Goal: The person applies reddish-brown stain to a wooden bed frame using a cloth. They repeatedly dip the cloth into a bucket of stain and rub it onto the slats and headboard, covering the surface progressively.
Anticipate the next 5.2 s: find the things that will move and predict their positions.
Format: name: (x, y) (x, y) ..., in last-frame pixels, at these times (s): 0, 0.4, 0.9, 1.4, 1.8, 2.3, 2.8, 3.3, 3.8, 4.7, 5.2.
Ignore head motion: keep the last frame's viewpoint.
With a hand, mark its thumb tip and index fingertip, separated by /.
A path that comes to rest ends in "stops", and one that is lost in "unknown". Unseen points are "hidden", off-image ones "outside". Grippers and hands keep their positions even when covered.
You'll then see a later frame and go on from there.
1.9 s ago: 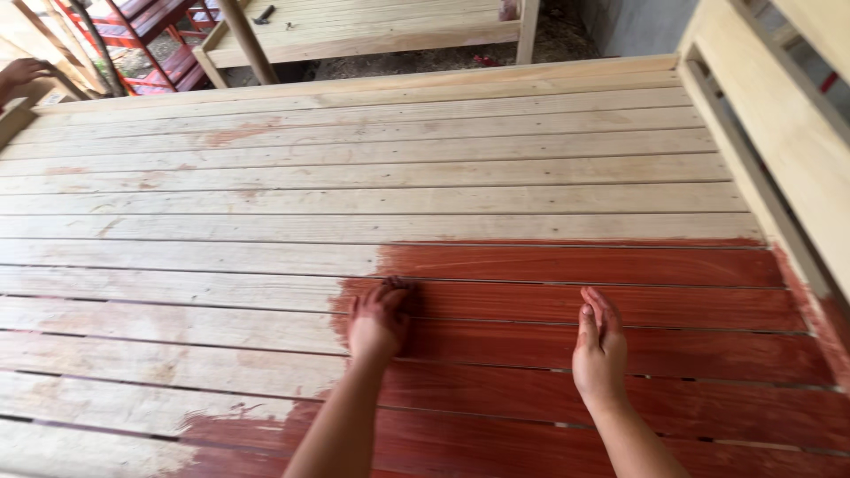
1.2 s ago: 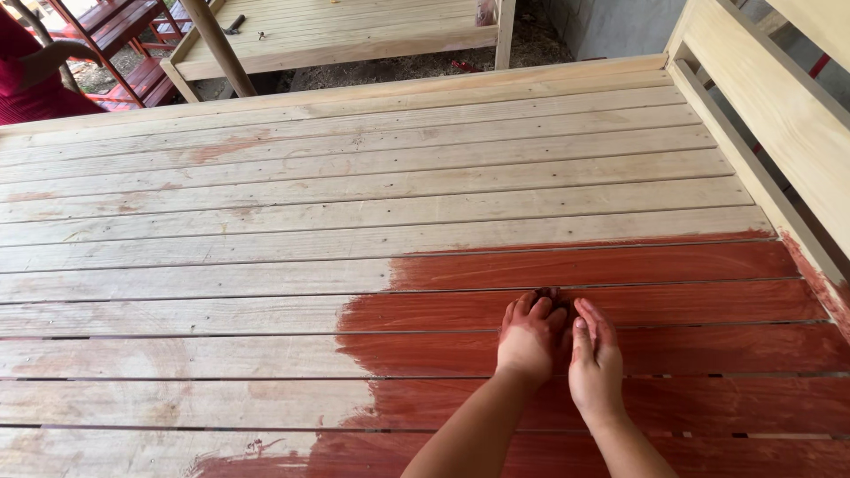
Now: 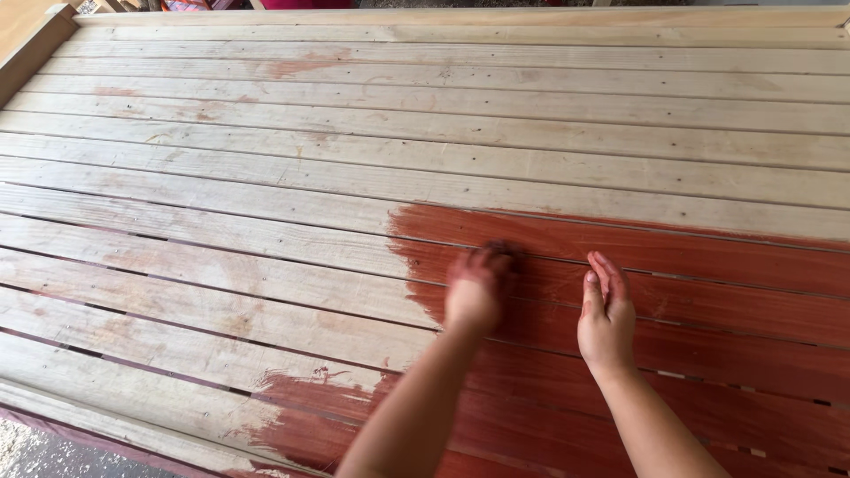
dark red stain-soaked cloth: (495, 262) (341, 254) (552, 320) (325, 291) (561, 322) (661, 380) (379, 333) (294, 320) (524, 383) (313, 330) (200, 311)
left hand: (509, 276)/(507, 256) (355, 258)/(345, 254) (543, 360)/(563, 316) (344, 291)/(326, 281) (562, 362)/(566, 311) (675, 433)/(690, 388) (392, 350)/(394, 316) (304, 321)/(290, 307) (532, 424)/(542, 375) (326, 354)/(337, 325) (214, 327)/(215, 303)
right hand: (592, 276)/(594, 255) (595, 293)/(596, 272) (589, 292)/(589, 271) (601, 319)/(599, 296) (678, 353)/(671, 328) (700, 367)/(691, 344) (513, 325)/(515, 297) (475, 330)/(481, 305) (549, 346)/(550, 324) (394, 342)/(399, 321) (372, 346)/(379, 323)

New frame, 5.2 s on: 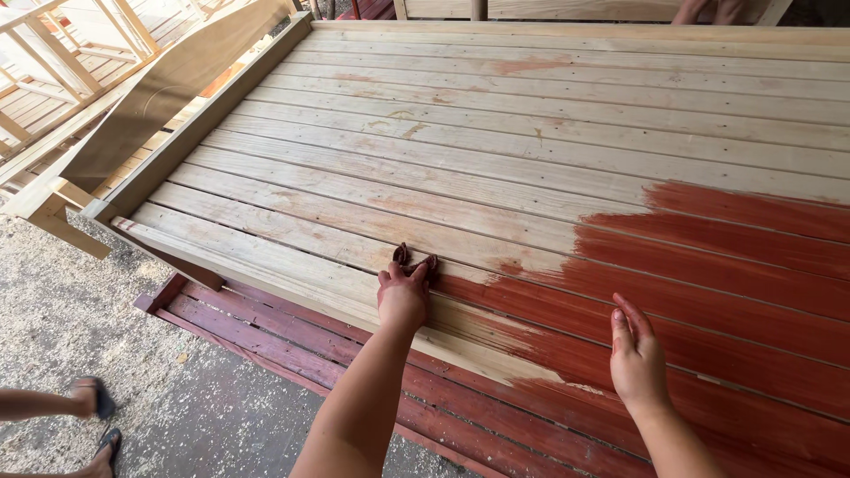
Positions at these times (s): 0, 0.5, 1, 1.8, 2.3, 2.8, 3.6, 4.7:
dark red stain-soaked cloth: (413, 267) (556, 336) (668, 358) (390, 284) (573, 346) (652, 373) (457, 319) (622, 378)
left hand: (425, 283)/(425, 263) (600, 369)/(603, 350) (715, 435)/(712, 417) (409, 307)/(405, 294) (617, 396)/(612, 357) (660, 413)/(656, 399) (445, 306)/(418, 276) (647, 413)/(629, 375)
right hand: (616, 312)/(610, 295) (653, 319)/(647, 302) (728, 340)/(722, 323) (595, 321)/(591, 304) (673, 342)/(667, 324) (715, 358)/(720, 340) (664, 353)/(664, 333) (689, 331)/(678, 313)

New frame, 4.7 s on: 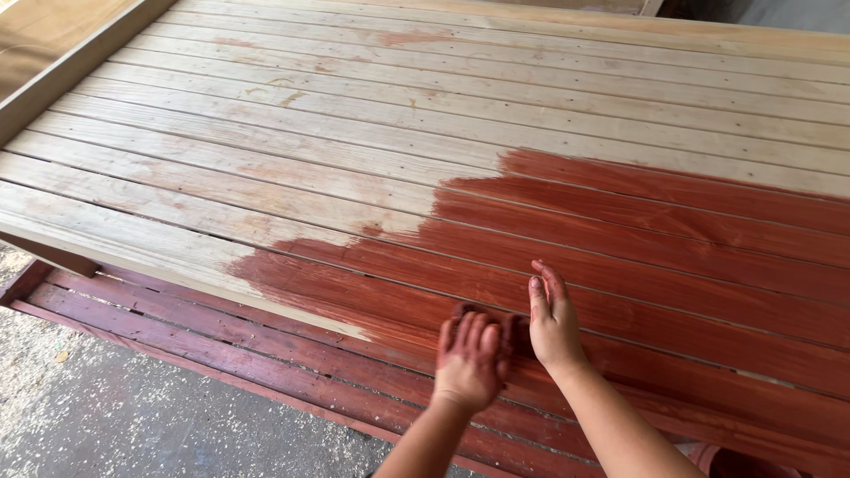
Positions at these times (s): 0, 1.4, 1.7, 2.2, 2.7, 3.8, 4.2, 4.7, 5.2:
dark red stain-soaked cloth: (483, 329) (178, 267) (179, 271) (268, 288) (247, 276) (81, 237) (130, 248) (282, 280) (425, 289)
left hand: (501, 358)/(490, 327) (222, 253)/(182, 241) (217, 265)/(178, 255) (317, 290)/(261, 278) (269, 274)/(228, 265) (88, 232)/(62, 226) (165, 251)/(142, 227) (321, 287)/(322, 254) (474, 318)/(483, 281)
right hand: (534, 283)/(531, 268) (335, 216)/(341, 199) (354, 226)/(361, 214) (331, 227)/(330, 214) (284, 232)/(284, 220) (233, 211)/(239, 200) (237, 220)/(249, 205) (348, 246)/(357, 228) (468, 264)/(475, 248)

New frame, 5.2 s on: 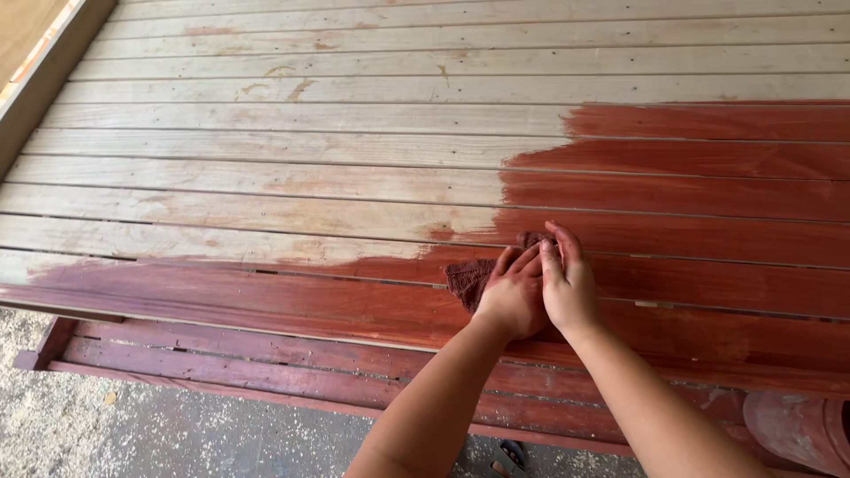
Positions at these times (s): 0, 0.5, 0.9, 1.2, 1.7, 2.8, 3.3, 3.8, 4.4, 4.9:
dark red stain-soaked cloth: (494, 275) (339, 220) (405, 235) (513, 229) (364, 205) (416, 183) (464, 180) (537, 176) (427, 165) (590, 162)
left hand: (557, 298)/(557, 256) (350, 228)/(343, 209) (437, 244)/(432, 219) (561, 253)/(572, 220) (377, 216)/(372, 196) (431, 191)/(431, 181) (492, 191)/(471, 173) (551, 193)/(547, 175) (447, 169)/(436, 165) (599, 183)/(600, 163)
right hand: (547, 244)/(548, 223) (522, 220)/(525, 203) (540, 224)/(542, 210) (562, 223)/(565, 210) (536, 204)/(542, 191) (557, 183)/(573, 160) (572, 182)/(585, 160) (583, 174)/(594, 154) (597, 173)/(605, 155) (629, 168)/(636, 154)

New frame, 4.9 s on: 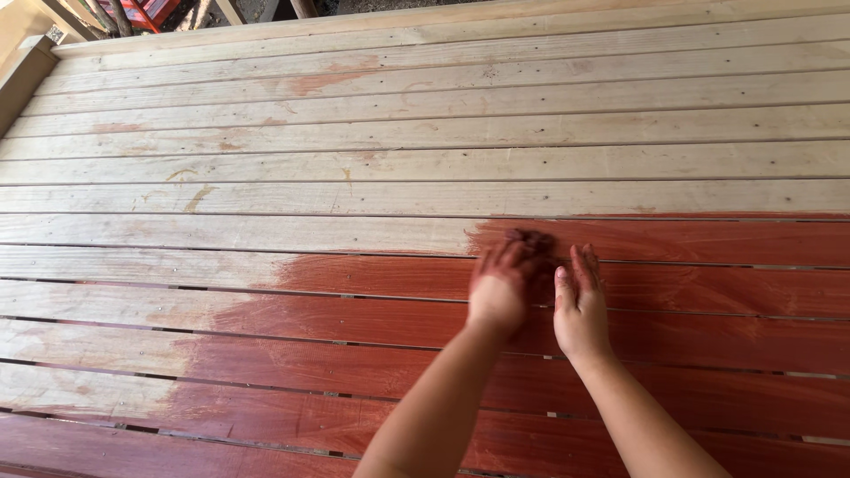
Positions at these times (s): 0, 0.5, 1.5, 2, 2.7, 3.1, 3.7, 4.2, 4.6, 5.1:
dark red stain-soaked cloth: (525, 254) (335, 234) (345, 224) (489, 223) outside (756, 274) (546, 301) outside outside outside
left hand: (534, 278)/(536, 254) (359, 231)/(342, 217) (367, 230)/(358, 213) (514, 237)/(502, 214) outside (770, 313)/(773, 285) (564, 304)/(561, 288) outside outside outside
right hand: (561, 269)/(572, 246) (550, 275)/(561, 251) (565, 298)/(584, 274) (633, 299)/(648, 273) outside outside (815, 447)/(826, 414) outside outside outside

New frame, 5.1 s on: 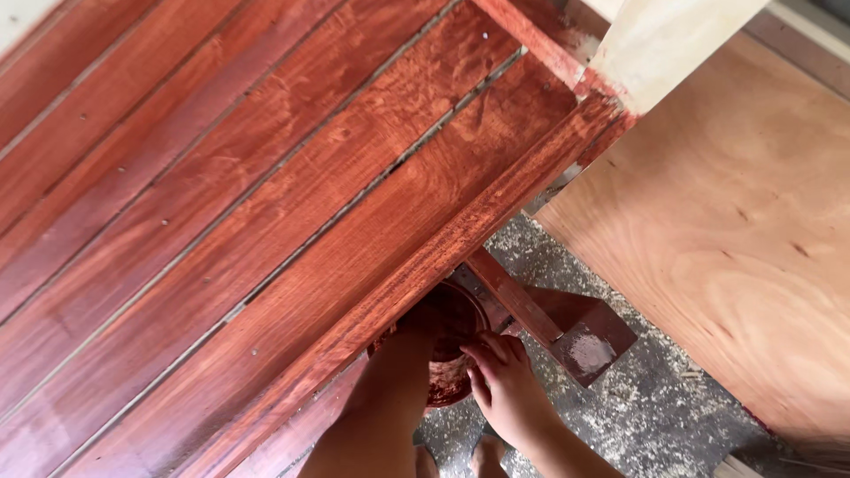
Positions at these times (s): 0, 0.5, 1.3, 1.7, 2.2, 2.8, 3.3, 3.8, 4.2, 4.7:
dark red stain-soaked cloth: (440, 328) (441, 346) (436, 353) (443, 342) (442, 346) (446, 345) (446, 341) (441, 324) (443, 317) (448, 320)
left hand: (451, 353)/(454, 326) (450, 365)/(451, 340) (449, 382)/(444, 358) (456, 368)/(444, 342) (434, 305)/(437, 295) (433, 292)/(417, 291) (436, 304)/(414, 300) (450, 338)/(438, 304) (451, 340)/(448, 306) (439, 294)/(446, 300)
right hand: (471, 369)/(468, 347) (467, 371)/(468, 354) (457, 375)/(458, 353) (459, 319)/(450, 328) (463, 324)/(450, 325) (459, 312)/(448, 322) (464, 307)/(457, 322) (453, 297)/(461, 293) (447, 302)/(452, 307) (435, 326)/(453, 295)

